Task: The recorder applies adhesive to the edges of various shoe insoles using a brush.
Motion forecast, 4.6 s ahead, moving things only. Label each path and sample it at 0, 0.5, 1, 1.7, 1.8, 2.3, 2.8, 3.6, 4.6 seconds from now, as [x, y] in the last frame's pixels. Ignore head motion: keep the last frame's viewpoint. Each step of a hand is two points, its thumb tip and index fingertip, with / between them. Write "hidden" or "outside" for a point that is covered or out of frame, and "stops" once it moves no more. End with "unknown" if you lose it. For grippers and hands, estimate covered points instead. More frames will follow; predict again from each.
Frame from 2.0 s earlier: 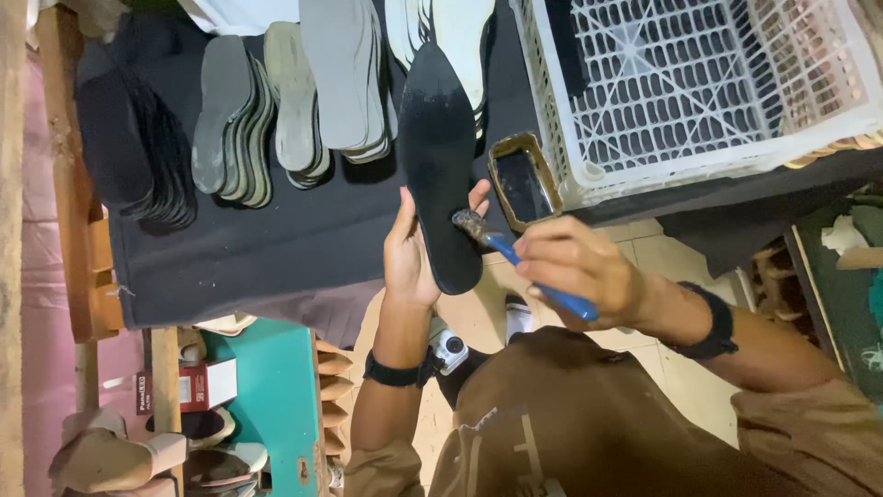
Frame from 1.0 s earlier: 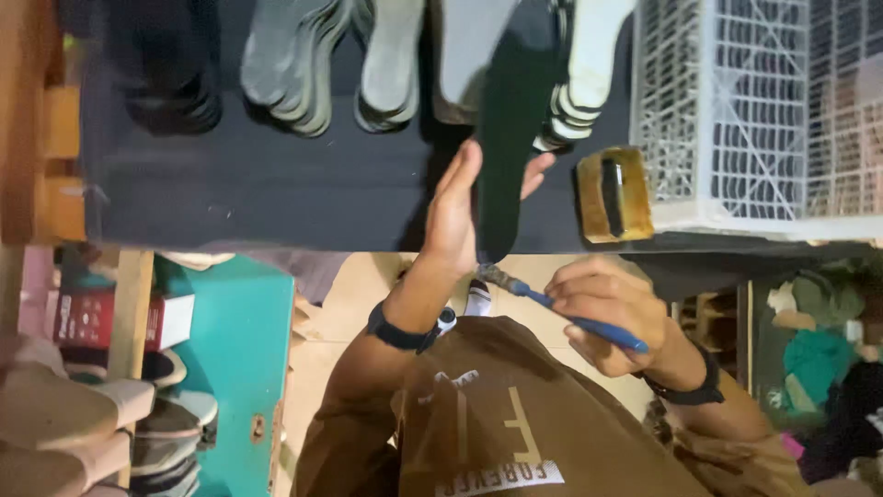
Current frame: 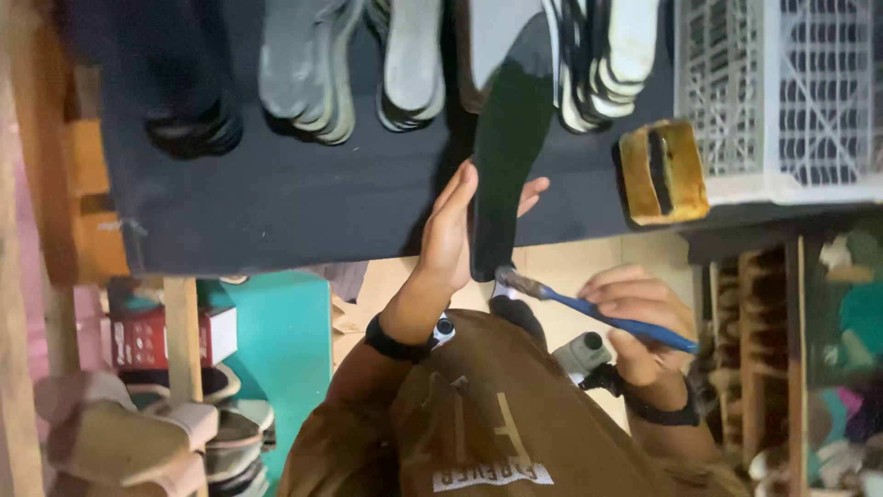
blue-handled glue brush: [593, 311] [622, 325] [775, 297] [725, 225] [726, 225] [709, 228] stops
black insole: [508, 149] [555, 155] [602, 144] [602, 211] [604, 215] [653, 248] [722, 268] outside outside
left hand: [470, 167]/[510, 151] [518, 176]/[553, 155] [569, 174]/[604, 148] [581, 224]/[613, 193] [587, 227]/[615, 198] [628, 246]/[667, 230] [687, 276]/[713, 256] outside outside
right hand: [621, 329]/[612, 308] [623, 348]/[630, 331] [776, 312]/[795, 297] [749, 259]/[740, 235] [749, 257]/[744, 231] [787, 304]/[807, 271] [773, 357]/[772, 318] outside [763, 7]/outside

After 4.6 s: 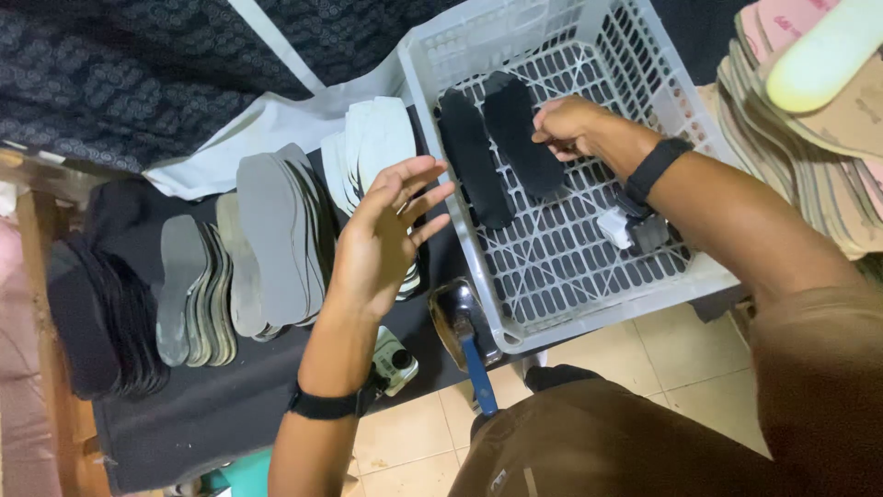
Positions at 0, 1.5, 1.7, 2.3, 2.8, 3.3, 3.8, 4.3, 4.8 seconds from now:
black insole: [519, 131] [557, 141] stops
black insole: [83, 320] [83, 320] [83, 320] [83, 320] [83, 320] [83, 320] [78, 318] [72, 326] [53, 422]
left hand: [390, 180]/[426, 162] [260, 387]/[288, 357] [226, 441]/[249, 417] [144, 473]/[152, 456] [132, 496]/[139, 476] outside/[117, 488] outside/[114, 480] [110, 491]/[127, 472] [123, 467]/[146, 428]

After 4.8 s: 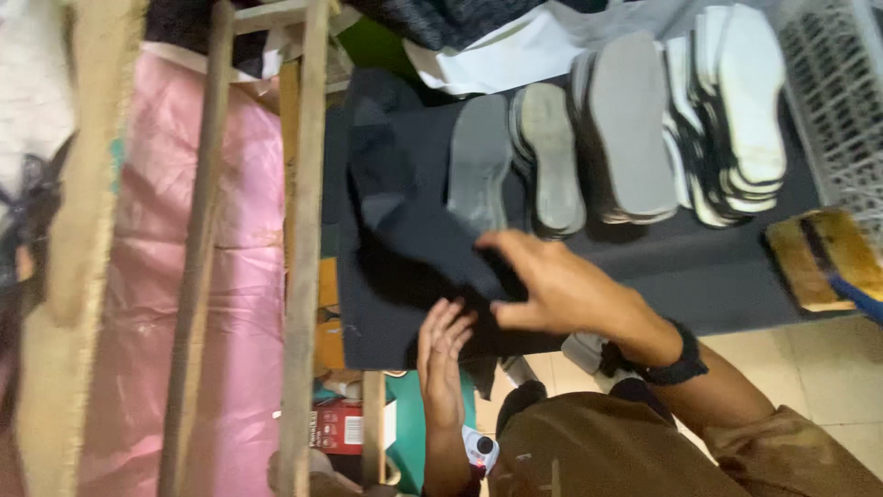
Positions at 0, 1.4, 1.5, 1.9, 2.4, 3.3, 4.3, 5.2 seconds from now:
blue-handled glue brush: [853, 293] outside outside outside outside outside outside outside
black insole: [441, 251] [762, 308] [768, 308] [792, 304] [783, 304] [793, 290] [816, 315] [815, 335]
left hand: [441, 334]/[450, 303] [768, 285]/[790, 260] [766, 286]/[798, 265] [774, 276]/[825, 264] [761, 266]/[827, 262] [769, 262]/[843, 257] [803, 274]/[872, 284] [794, 292]/[872, 293]
right hand: [498, 308]/[485, 235] outside outside outside outside outside outside outside

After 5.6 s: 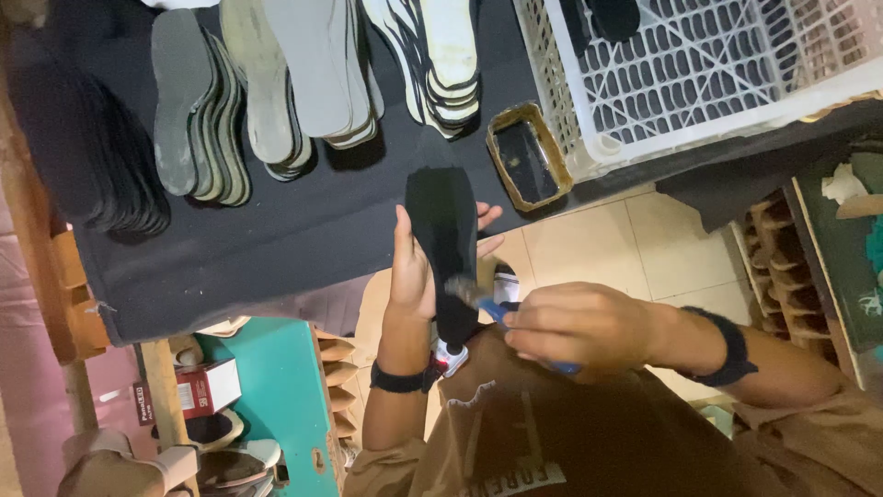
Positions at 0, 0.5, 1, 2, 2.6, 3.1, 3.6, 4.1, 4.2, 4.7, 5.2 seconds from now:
blue-handled glue brush: [508, 320] [552, 217] [526, 291] [529, 295] [541, 221] [528, 282] [495, 323] [526, 275] [511, 299] [509, 339] [438, 417]
black insole: [446, 242] [465, 247] [450, 236] [444, 231] [452, 178] [449, 168] [443, 194] [438, 226] [429, 229] [404, 228] [354, 286]
left hand: [394, 206]/[464, 191] [418, 213]/[495, 203] [395, 202]/[468, 184] [387, 200]/[458, 179] [428, 195]/[490, 179] [419, 196]/[474, 168] [422, 219]/[465, 188] [418, 249]/[450, 213] [412, 255]/[447, 218] [384, 260]/[422, 221] [331, 313]/[382, 274]
right hand: [529, 346]/[514, 336] [557, 236]/[559, 218] [531, 316]/[525, 303] [538, 311]/[532, 298] [549, 231]/[548, 217] [544, 294]/[538, 281] [510, 349]/[501, 335] [536, 289]/[533, 276] [526, 315]/[521, 301] [525, 349]/[518, 341] [453, 440]/[443, 436]

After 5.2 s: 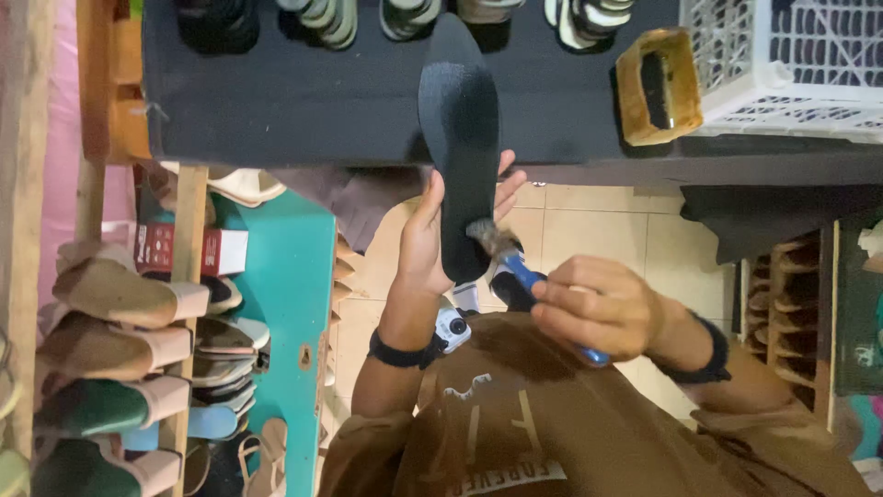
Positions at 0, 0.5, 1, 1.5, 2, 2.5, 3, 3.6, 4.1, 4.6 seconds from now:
blue-handled glue brush: [535, 287] [537, 249] [496, 284] [535, 245] [514, 303] [570, 222] [515, 325] [529, 307] [576, 270] [510, 321]
black insole: [462, 149] [449, 172] [455, 182] [482, 211] [484, 222] [501, 237] [483, 245] [477, 242] [485, 237] [467, 219]
left hand: [431, 168]/[491, 149] [414, 193]/[463, 169] [415, 199]/[475, 192] [418, 217]/[489, 218] [423, 220]/[489, 232] [445, 246]/[509, 239] [423, 240]/[493, 230] [428, 241]/[493, 225] [453, 230]/[509, 235] [439, 215]/[486, 209]
right hand: [540, 316]/[541, 302] [556, 259]/[552, 245] [503, 300]/[500, 297] [546, 251]/[549, 238] [516, 313]/[514, 304] [563, 237]/[580, 223] [519, 336]/[513, 326] [532, 323]/[530, 315] [584, 272]/[586, 261] [517, 345]/[511, 333]

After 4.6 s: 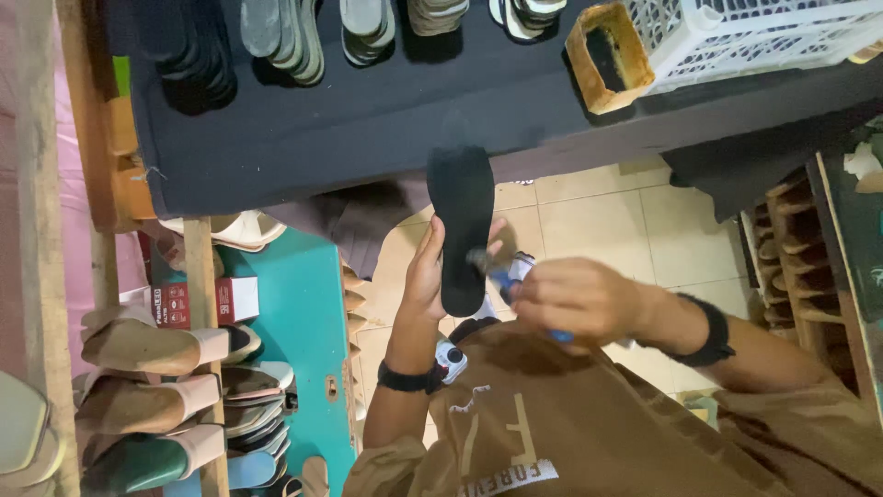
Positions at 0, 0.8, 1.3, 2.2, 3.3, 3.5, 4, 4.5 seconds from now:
blue-handled glue brush: [517, 293] [512, 230] [578, 228] [657, 59] [630, 55] stops
black insole: [461, 214] [461, 176] [458, 154] [565, 93] [663, 12] outside outside outside
left hand: [434, 215]/[477, 202] [435, 188]/[478, 173] [431, 173]/[476, 154] [547, 87]/[564, 74] [634, 5]/outside outside outside outside
right hand: [529, 316]/[520, 304] [519, 262]/[514, 250] [573, 247]/[573, 232] [643, 121]/[633, 96] [690, 126]/[677, 99] [709, 77]/[690, 56] outside outside

